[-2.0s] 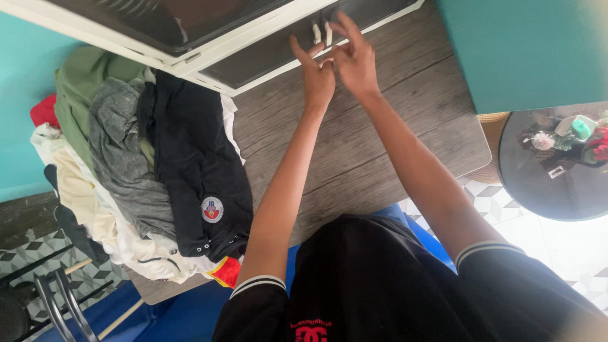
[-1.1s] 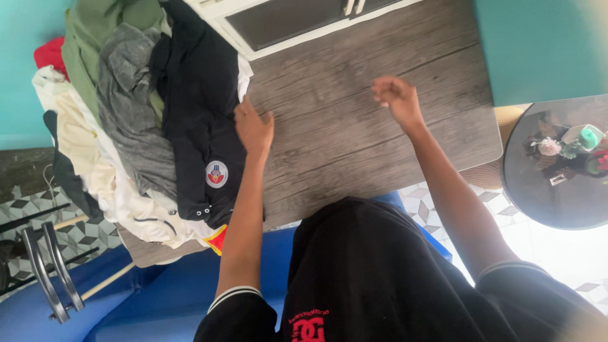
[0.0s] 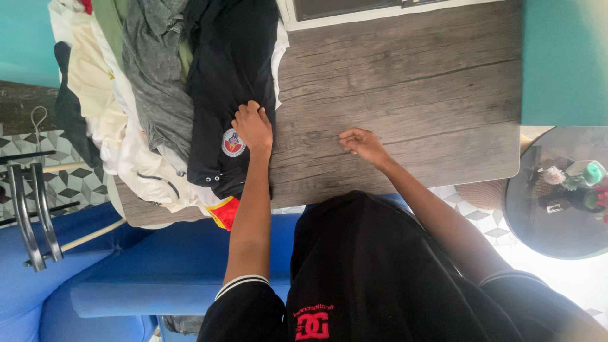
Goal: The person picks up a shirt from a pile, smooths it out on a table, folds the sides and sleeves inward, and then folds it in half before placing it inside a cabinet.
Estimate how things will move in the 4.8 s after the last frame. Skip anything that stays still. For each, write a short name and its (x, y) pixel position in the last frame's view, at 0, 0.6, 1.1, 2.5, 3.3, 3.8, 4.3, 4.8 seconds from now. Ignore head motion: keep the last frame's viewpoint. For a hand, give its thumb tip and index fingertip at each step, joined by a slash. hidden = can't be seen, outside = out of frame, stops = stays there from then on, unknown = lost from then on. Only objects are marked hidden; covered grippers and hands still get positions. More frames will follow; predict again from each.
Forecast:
black polo shirt with round logo: (231, 90) (277, 104) (308, 122) (418, 132) (441, 145) (460, 127) (471, 94) (417, 92)
left hand: (263, 109)/(258, 108) (333, 146)/(328, 143) (289, 117)/(296, 121) (326, 128)/(319, 128) (387, 150)/(391, 134) (348, 118)/(341, 126) (402, 12)/(390, 10) (335, 139)/(335, 135)
right hand: (343, 142)/(341, 138) (335, 111)/(325, 119) (342, 159)/(325, 153) (410, 154)/(422, 127) (407, 144)/(407, 137) (486, 117)/(478, 116) (507, 68)/(502, 79) (414, 174)/(435, 147)

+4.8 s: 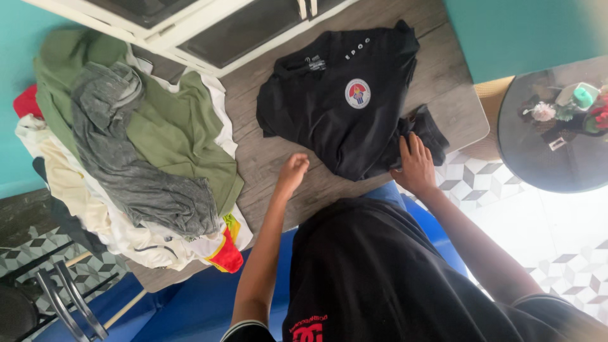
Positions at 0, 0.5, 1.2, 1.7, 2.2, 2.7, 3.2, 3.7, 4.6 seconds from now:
black polo shirt with round logo: (347, 106) (340, 112) (340, 112) (339, 110) (336, 116) (335, 123) (332, 129) (334, 117) (340, 116)
left hand: (307, 162)/(307, 157) (319, 165)/(337, 168) (326, 160)/(332, 161) (303, 141)/(316, 136) (314, 178)/(315, 175) (298, 165)/(287, 166) (303, 134)/(287, 113) (294, 114)/(278, 95) (324, 185)/(314, 174)
right hand: (392, 172)/(402, 139) (369, 171)/(364, 171) (367, 145)/(359, 149) (384, 147)/(374, 143) (378, 173)/(375, 166) (383, 158)/(387, 156) (359, 128)/(365, 103) (362, 90)/(364, 64) (382, 184)/(387, 181)

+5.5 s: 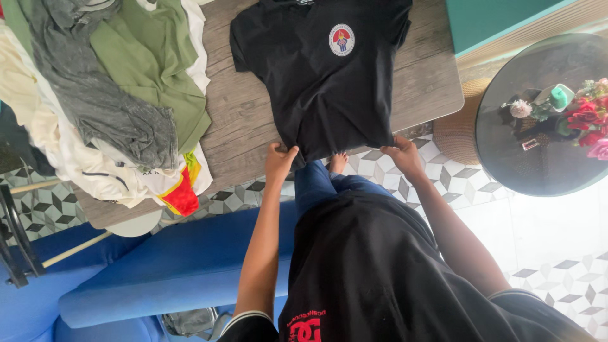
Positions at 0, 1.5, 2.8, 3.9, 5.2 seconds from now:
black polo shirt with round logo: (328, 74) (320, 71) (323, 70) (337, 56) (325, 56)
left hand: (295, 148)/(280, 146) (294, 105)/(276, 82) (292, 104)/(276, 81) (317, 71)/(307, 44) (220, 28)/(224, 31)
right hand: (384, 149)/(384, 146) (402, 65)/(400, 64) (428, 63)/(435, 59) (398, 46)/(422, 23) (362, 75)/(374, 49)

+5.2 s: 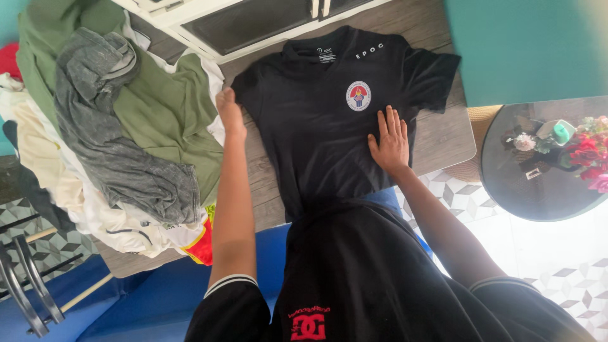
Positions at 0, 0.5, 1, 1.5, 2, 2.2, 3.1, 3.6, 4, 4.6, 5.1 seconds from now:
left hand: (229, 88)/(232, 90) (256, 115)/(247, 114) (252, 133)/(247, 138) (249, 124)/(244, 127) (237, 102)/(222, 96) (278, 104)/(266, 88) (246, 115)/(245, 124) (250, 129)/(249, 132) (262, 127)/(255, 132) (228, 131)/(230, 140) (212, 102)/(213, 106)
right hand: (371, 136)/(383, 111) (373, 136)/(384, 112) (373, 136)/(385, 110) (364, 116)/(370, 94) (351, 83)/(355, 55) (351, 86)/(355, 58) (370, 160)/(378, 138) stops

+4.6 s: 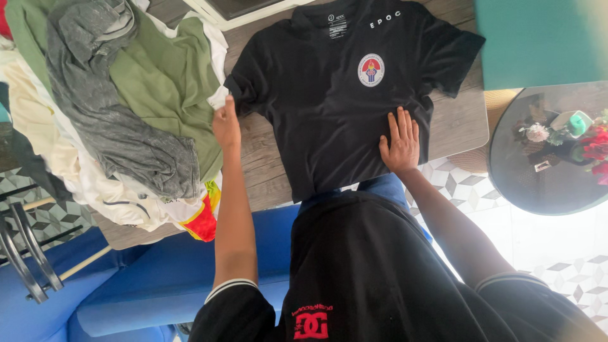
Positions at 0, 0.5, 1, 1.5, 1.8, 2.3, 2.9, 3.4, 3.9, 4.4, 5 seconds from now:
black polo shirt with round logo: (348, 99) (347, 98) (347, 97) (347, 95) (343, 96) (340, 92) (329, 99) (339, 92) (335, 93) (320, 91) (329, 86)
left hand: (228, 100)/(230, 110) (212, 67)/(212, 71) (246, 99)/(235, 103) (247, 103)/(233, 92) (230, 110)/(215, 109) (235, 119)/(221, 116) (209, 119)/(204, 112) (220, 82)/(213, 83) (224, 89)/(221, 89) (217, 104)/(207, 95) (241, 124)/(232, 108)
right hand: (383, 138)/(392, 114) (382, 139)/(391, 115) (384, 138)/(393, 113) (383, 138)/(392, 113) (383, 137)/(391, 113) (388, 133)/(393, 110) (342, 134)/(339, 117) (278, 162)/(267, 140) (275, 157)/(266, 137) (261, 109)/(258, 89) (259, 78)/(254, 51)

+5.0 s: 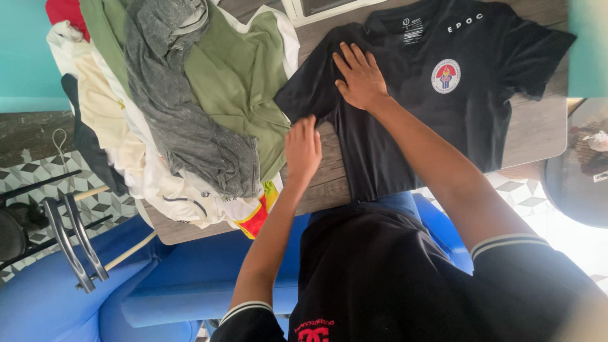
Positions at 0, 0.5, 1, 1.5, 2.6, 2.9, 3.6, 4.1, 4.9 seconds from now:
black polo shirt with round logo: (420, 100) (419, 101) (421, 104) (429, 102) (413, 97) (419, 102) (413, 99) (405, 100) (403, 124)
left hand: (316, 133)/(310, 115) (288, 82)/(283, 87) (316, 129)/(295, 121) (304, 128)/(298, 122) (342, 60)/(315, 45) (384, 48)/(364, 28) (404, 121)/(389, 99) (383, 129)/(368, 107) (391, 178)/(381, 155)
right hand: (338, 83)/(336, 53) (341, 84)/(340, 55) (342, 85)/(339, 56) (348, 80)/(346, 49) (526, 72)/(540, 52) (483, 53)/(498, 22) (422, 124)/(427, 95) (443, 122)/(455, 93) (433, 178)/(442, 154)

